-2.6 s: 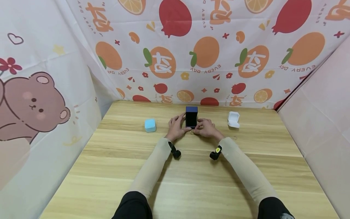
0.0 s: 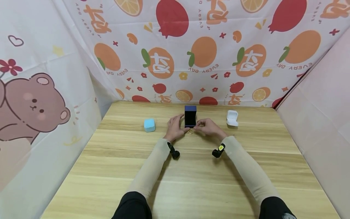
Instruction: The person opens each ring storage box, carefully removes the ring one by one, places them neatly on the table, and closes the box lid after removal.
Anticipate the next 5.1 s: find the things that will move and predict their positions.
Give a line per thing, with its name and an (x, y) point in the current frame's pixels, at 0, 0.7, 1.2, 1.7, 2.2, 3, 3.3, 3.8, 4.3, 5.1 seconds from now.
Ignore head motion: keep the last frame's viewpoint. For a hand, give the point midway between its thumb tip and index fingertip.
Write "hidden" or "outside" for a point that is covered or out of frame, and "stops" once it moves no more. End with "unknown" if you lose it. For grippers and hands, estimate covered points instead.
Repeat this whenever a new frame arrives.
left hand: (177, 121) (175, 122) (168, 116) (157, 113) (144, 113) (134, 119) (133, 121) (132, 124) (133, 125) (135, 126)
right hand: (186, 129) (191, 123) (190, 115) (188, 107) (178, 102) (165, 107) (161, 110) (155, 115) (149, 120) (145, 124)

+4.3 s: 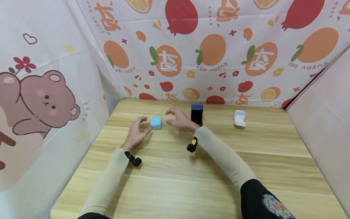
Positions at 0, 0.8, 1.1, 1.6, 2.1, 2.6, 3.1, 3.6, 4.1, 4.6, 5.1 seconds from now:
right hand: (156, 118) (152, 122) (151, 121) (150, 122) (150, 122) (149, 122) (149, 123) stops

